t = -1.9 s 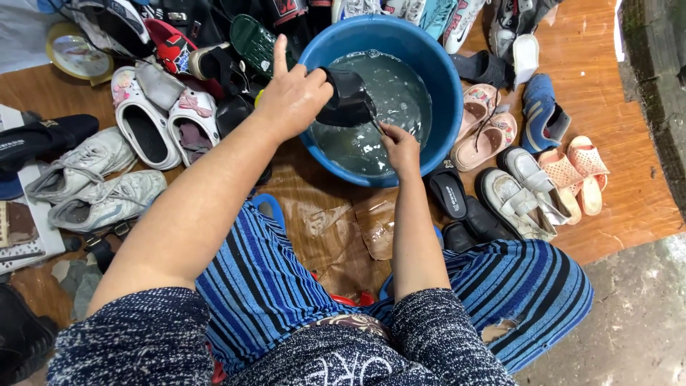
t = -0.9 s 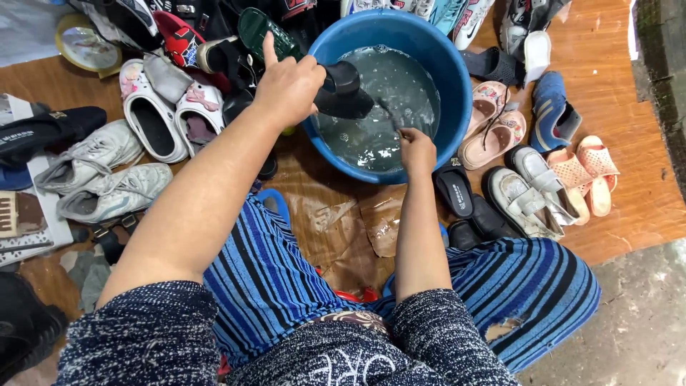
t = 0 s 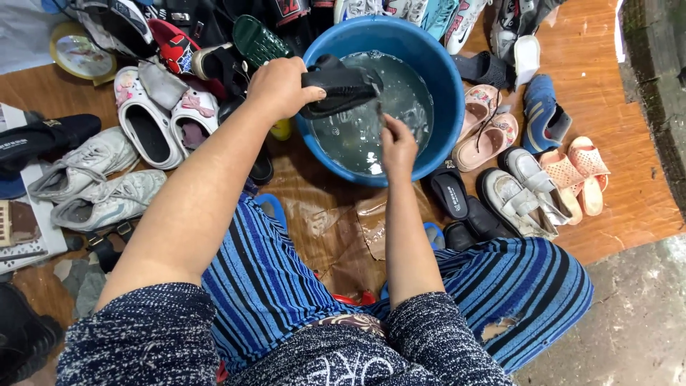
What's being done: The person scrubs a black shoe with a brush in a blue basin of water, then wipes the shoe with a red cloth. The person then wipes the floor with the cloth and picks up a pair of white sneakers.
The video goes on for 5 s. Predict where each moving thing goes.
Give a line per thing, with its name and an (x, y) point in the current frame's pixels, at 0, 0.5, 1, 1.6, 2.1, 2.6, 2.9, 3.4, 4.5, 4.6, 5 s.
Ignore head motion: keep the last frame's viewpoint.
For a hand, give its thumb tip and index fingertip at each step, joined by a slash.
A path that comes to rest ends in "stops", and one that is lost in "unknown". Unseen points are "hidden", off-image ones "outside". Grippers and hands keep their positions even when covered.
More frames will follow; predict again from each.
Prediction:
glossy black slide sandal: (337, 88) (340, 100) (333, 92) (338, 96) (334, 100) (328, 95) (331, 106) (326, 108) (321, 96) (324, 92) (327, 97)
thin scrubbing brush: (381, 113) (385, 150) (357, 117) (384, 127) (391, 132) (362, 104) (352, 108) (380, 119) (393, 112) (370, 117) (368, 118)
left hand: (318, 95)/(300, 82) (320, 104)/(307, 100) (315, 82)/(305, 98) (311, 85)/(306, 98) (314, 99)/(307, 103) (313, 95)/(305, 97) (317, 106)/(309, 102) (305, 108)/(299, 103) (310, 86)/(297, 94) stops
right hand: (385, 132)/(386, 117) (394, 159)/(389, 153) (359, 134)/(358, 115) (389, 148)/(387, 134) (400, 144)/(398, 145) (388, 132)/(380, 113) (380, 124)/(371, 109) (401, 131)/(396, 121) (412, 133)/(407, 120) (382, 135)/(375, 118) (381, 138)/(376, 126)

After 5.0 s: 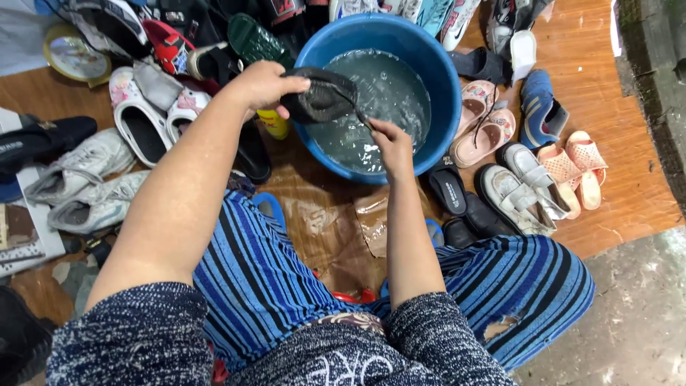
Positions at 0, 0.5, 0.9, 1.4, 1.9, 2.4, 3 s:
glossy black slide sandal: (319, 95) (325, 95) (323, 90) (320, 82) stops
thin scrubbing brush: (361, 116) (363, 112) (345, 114) (344, 112) (345, 108) (381, 137) (374, 97)
left hand: (304, 85)/(293, 95) (307, 83)/(301, 93) (306, 80)/(299, 90) (304, 68)/(299, 85) (307, 70)/(302, 88) (304, 69)/(303, 89) (306, 64)/(303, 85)
right hand: (375, 136)/(370, 124) (380, 135)/(378, 121) (370, 136)/(365, 122) (361, 135)/(358, 121) (366, 133)/(363, 119) (398, 150)/(393, 144) (392, 127)/(389, 113)

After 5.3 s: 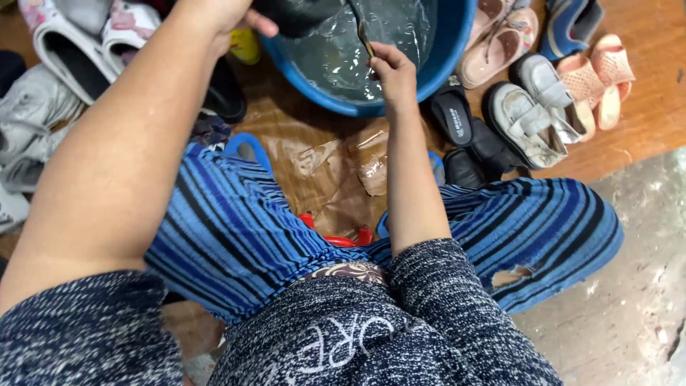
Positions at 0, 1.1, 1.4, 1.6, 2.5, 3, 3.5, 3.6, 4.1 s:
glossy black slide sandal: (298, 13) (295, 19) (314, 5) outside (185, 114) (211, 98) (223, 102) stops
thin scrubbing brush: (363, 34) (423, 35) (426, 23) (418, 46) (305, 45) (259, 104) (276, 93) (277, 94) (206, 81)
left hand: outside (293, 44)/(276, 26) (297, 32)/(278, 17) (301, 26)/(277, 1) (141, 125)/(144, 119) (187, 103)/(186, 103) (179, 104)/(175, 95) (187, 125)/(170, 109) (204, 169)/(191, 158)
right hand: (374, 62)/(371, 46) (437, 61)/(437, 46) (431, 56)/(430, 39) (425, 63)/(423, 49) (327, 75)/(321, 60) (285, 125)/(275, 113) (296, 112)/(288, 102) (297, 112)/(291, 103) (237, 97)/(228, 88)

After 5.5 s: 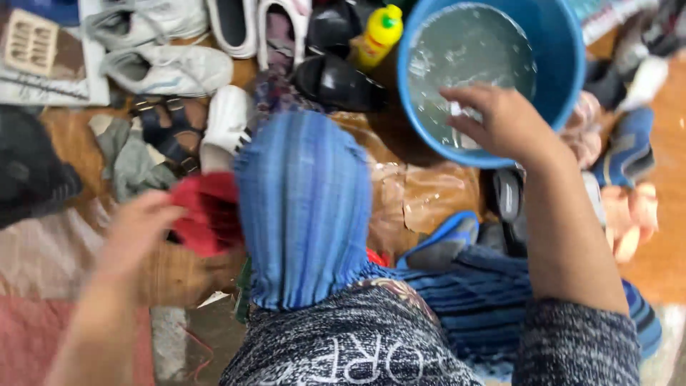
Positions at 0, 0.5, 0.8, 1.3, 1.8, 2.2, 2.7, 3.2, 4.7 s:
glossy black slide sandal: (338, 84) (338, 84) (338, 84) (338, 84) (353, 85) (347, 78) (317, 74) (316, 70) (343, 80)
red cloth: (206, 212) (351, 123) (446, 193) (387, 158) (386, 154) (388, 148) (384, 161) (378, 125) (462, 196)
left hand: (175, 214)/(175, 209) (226, 21)/(145, 11) (432, 126)/(430, 107) (370, 140)/(371, 111) (339, 103)/(361, 97) (339, 91)/(336, 96) (311, 90)/(299, 88) (306, 86)/(294, 84) (329, 95)/(327, 85)
right hand: (455, 124)/(444, 94) (342, 200)/(430, 64) (429, 186)/(426, 126) (373, 180)/(371, 142) (375, 178)/(368, 147) (374, 167)/(382, 138) (375, 180)/(365, 156) (367, 132)/(364, 110) (433, 178)/(460, 170)

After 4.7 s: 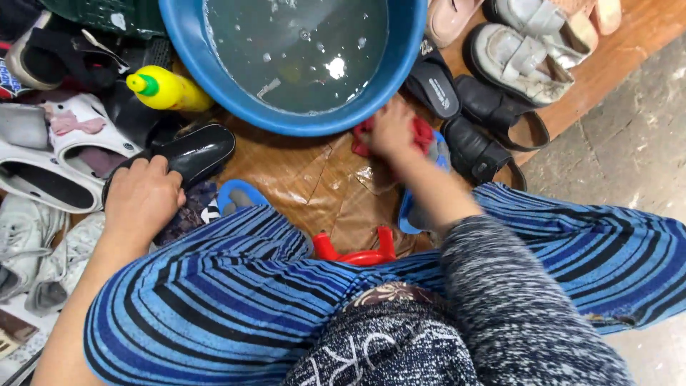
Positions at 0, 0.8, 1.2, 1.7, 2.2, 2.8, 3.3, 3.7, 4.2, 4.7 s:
red cloth: (394, 136) (391, 130) (406, 115) (362, 165) (373, 146) (342, 180) (342, 180) (342, 180) (334, 188) (349, 193)
black slipper with logo and buckle: (432, 81) (432, 81) (432, 81) (432, 81) (432, 81) (432, 81) (419, 65) (386, 104) stops
pink embroidered shoe: (452, 16) (452, 16) (452, 16) (452, 16) (452, 16) (452, 16) (452, 16) (452, 16) (452, 16) outside
left hand: (180, 189)/(168, 183) (144, 200)/(128, 165) (259, 300)/(260, 238) (294, 272)/(290, 218) (282, 277)/(277, 223) (275, 267)/(271, 217) (256, 253)/(244, 216) (274, 254)/(266, 218) (308, 203)/(318, 184) (279, 239)/(288, 210)
right hand: (361, 130)/(379, 97) (372, 135)/(377, 112) (402, 100)/(404, 88) (341, 175)/(337, 156) (369, 134)/(378, 132) (483, 96)/(494, 75) (425, 104)/(440, 62) (374, 137)/(400, 93) (438, 100)/(450, 81) (449, 30)/(446, 35)

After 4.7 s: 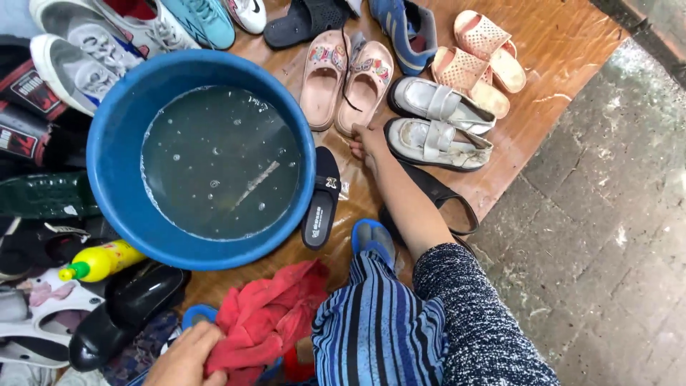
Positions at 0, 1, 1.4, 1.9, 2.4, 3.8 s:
red cloth: (268, 320) (388, 154) (342, 140) (350, 197) (343, 260) (189, 380)
black slipper with logo and buckle: (320, 198) (320, 198) (320, 198) (320, 198) (320, 198) (296, 215)
pink embroidered shoe: (364, 88) (363, 70) stops
left hand: (220, 373)/(227, 340) (281, 311)/(273, 255) (195, 360)/(180, 319) (198, 365)/(185, 320) outside/(177, 351) outside
right hand: (356, 123)/(357, 126) (405, 141)/(399, 113) (330, 163)/(331, 129) (365, 195)/(360, 183) (396, 179)/(376, 183) (290, 242)/(284, 226)

